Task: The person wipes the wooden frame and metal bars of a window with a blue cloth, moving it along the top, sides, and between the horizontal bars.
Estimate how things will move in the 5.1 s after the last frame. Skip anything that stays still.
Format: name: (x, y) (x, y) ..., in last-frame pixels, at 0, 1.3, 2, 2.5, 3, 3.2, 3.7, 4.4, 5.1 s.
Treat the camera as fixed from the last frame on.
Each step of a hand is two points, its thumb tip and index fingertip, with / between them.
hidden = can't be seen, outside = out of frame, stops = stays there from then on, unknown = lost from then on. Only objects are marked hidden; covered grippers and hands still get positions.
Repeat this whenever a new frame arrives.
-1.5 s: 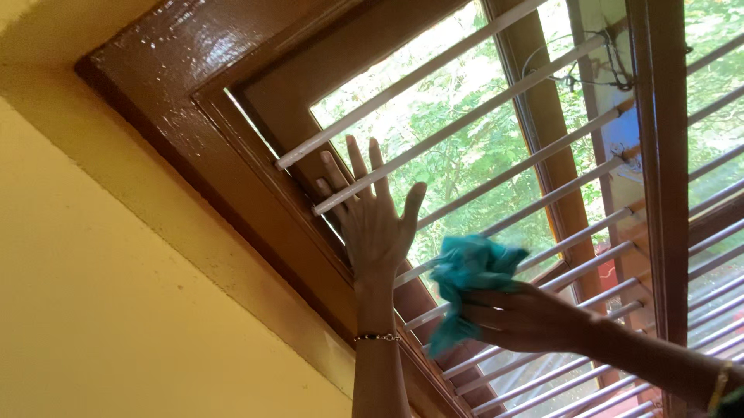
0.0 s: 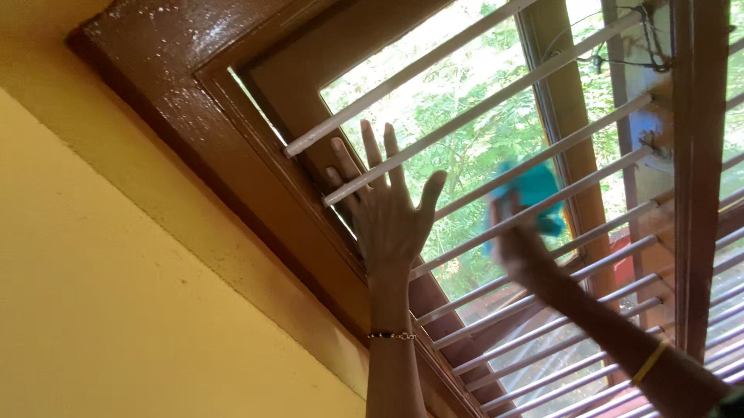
blue cloth: (529, 195) (567, 206) (494, 313) (549, 235) (501, 270) (551, 225) (561, 234) (491, 376) (535, 338)
left hand: (444, 177)/(387, 128) (433, 176)/(382, 129) (434, 175)/(384, 128) (437, 174)/(387, 128) (435, 171)/(383, 126) (436, 173)/(384, 127) (436, 175)/(384, 129) (497, 304)/(495, 284) (545, 341)/(503, 348)
right hand: (494, 235)/(493, 196) (507, 238)/(546, 242) (495, 342)/(476, 326) (532, 250)/(551, 224) (519, 294)/(499, 278) (549, 243)/(554, 221) (562, 251)/(571, 224) (496, 395)/(504, 369) (535, 376)/(536, 343)

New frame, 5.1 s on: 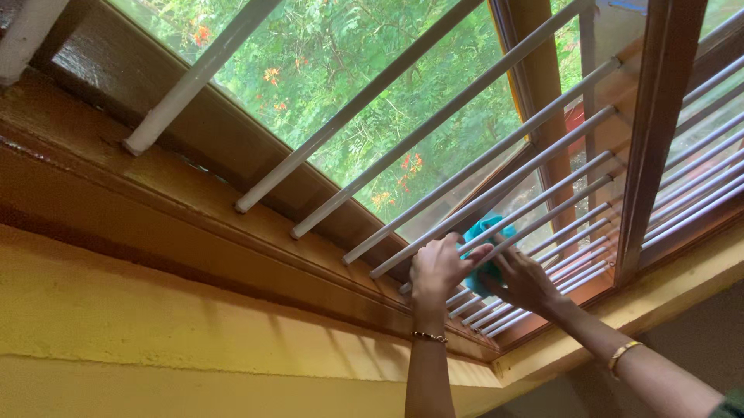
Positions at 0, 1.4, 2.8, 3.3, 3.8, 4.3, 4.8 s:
blue cloth: (487, 246) (451, 232) (467, 211) (520, 184) (446, 236) (496, 292) (487, 290)
left hand: (493, 251)/(455, 261) (437, 234)/(421, 206) (436, 228)/(423, 207) (432, 238)/(421, 209) (431, 231)/(417, 205) (425, 236)/(413, 202) (436, 233)/(413, 205)
right hand: (486, 280)/(487, 251) (449, 272)/(429, 251) (474, 232)/(470, 202) (501, 200)/(498, 199) (444, 258)/(437, 246) (507, 265)/(508, 253) (498, 254)/(493, 245)

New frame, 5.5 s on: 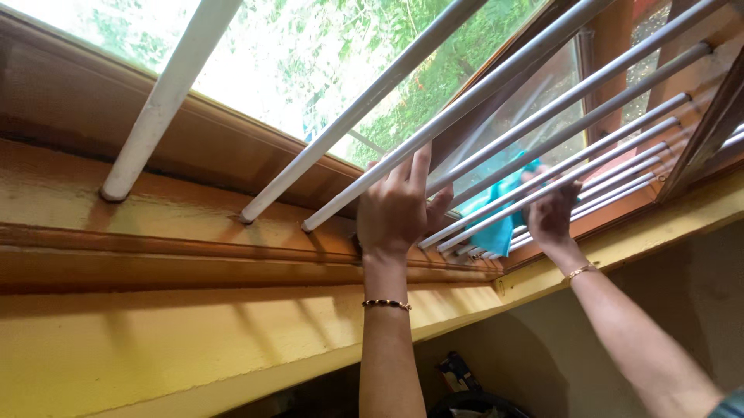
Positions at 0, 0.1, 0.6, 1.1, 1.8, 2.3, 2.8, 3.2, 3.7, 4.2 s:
blue cloth: (498, 207) (517, 184) (492, 182) (520, 165) (532, 178) (529, 191) (500, 215) (586, 257) (670, 198) (664, 205)
left hand: (448, 175)/(427, 133) (450, 175)/(426, 131) (455, 166)/(427, 121) (453, 170)/(429, 122) (446, 174)/(426, 134) (445, 171)/(419, 138) (447, 168)/(420, 139) (458, 183)/(428, 154) (484, 194)/(453, 170) (590, 191)/(558, 167)
right hand: (528, 196)/(529, 183) (553, 184)/(549, 174) (483, 216)/(474, 210) (504, 202)/(509, 196) (530, 166)/(540, 164) (503, 184)/(512, 164) (501, 189)/(514, 180) (619, 234)/(626, 233) (707, 174)/(687, 169) (671, 177)/(658, 180)

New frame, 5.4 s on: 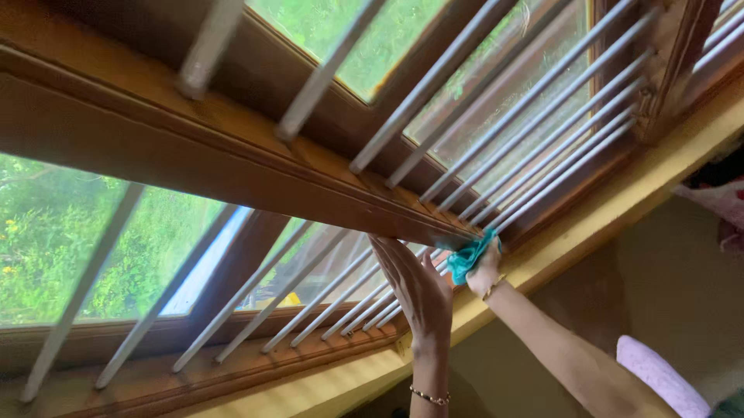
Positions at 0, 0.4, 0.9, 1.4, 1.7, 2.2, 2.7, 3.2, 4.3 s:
blue cloth: (468, 259) (459, 227) (411, 185) (235, 127) outside outside outside hidden hidden
left hand: (430, 252)/(379, 233) (420, 293)/(409, 258) (440, 257)/(360, 213) (267, 181)/(160, 123) (203, 118)/(61, 43) (81, 76)/outside outside outside unknown
right hand: (492, 227)/(468, 233) (423, 264)/(448, 223) (379, 235)/(360, 199) (224, 184)/(178, 129) (11, 76)/outside (23, 73)/outside outside outside unknown

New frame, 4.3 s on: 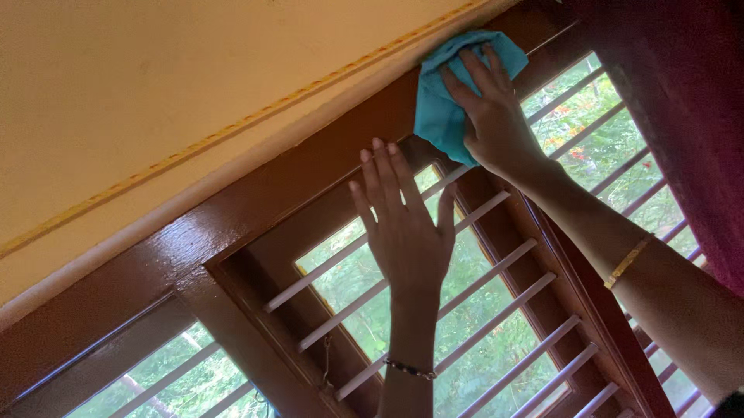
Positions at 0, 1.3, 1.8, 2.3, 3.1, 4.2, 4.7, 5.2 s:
blue cloth: (459, 93) (597, 284) (458, 145) (350, 225) (376, 226) (444, 147) (396, 192) (480, 182)
left hand: (452, 183)/(389, 146) (569, 309)/(575, 273) (415, 219)/(385, 186) (348, 234)/(314, 212) (388, 229)/(341, 198) (475, 153)/(458, 120) (357, 224)/(336, 198) (457, 177)/(460, 149)
right hand: (472, 118)/(447, 69) (594, 310)/(602, 276) (465, 174)/(448, 141) (352, 234)/(333, 218) (345, 260)/(341, 243) (459, 169)/(449, 144) (345, 217)/(336, 198) (483, 176)/(482, 170)

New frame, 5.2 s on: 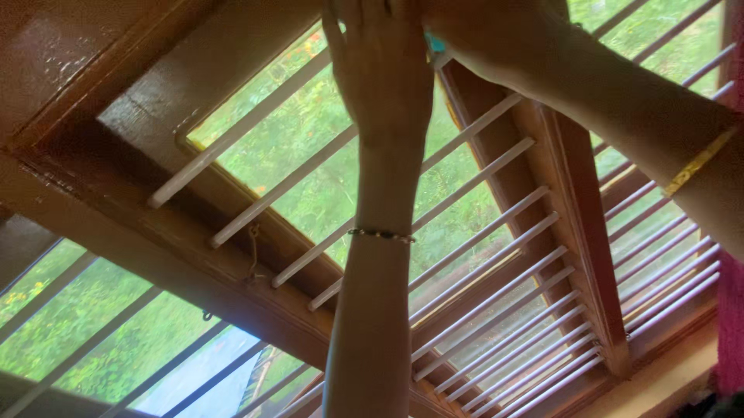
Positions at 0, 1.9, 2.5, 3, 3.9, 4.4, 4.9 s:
blue cloth: (435, 42) hidden (329, 126) (441, 84) (309, 153) (423, 93) hidden
left hand: (395, 35)/outside (265, 172)/(248, 136) (300, 190)/(243, 141) (294, 175)/(255, 149) (321, 240)/(239, 190) (343, 137)/(300, 106) (389, 146)/(334, 103)

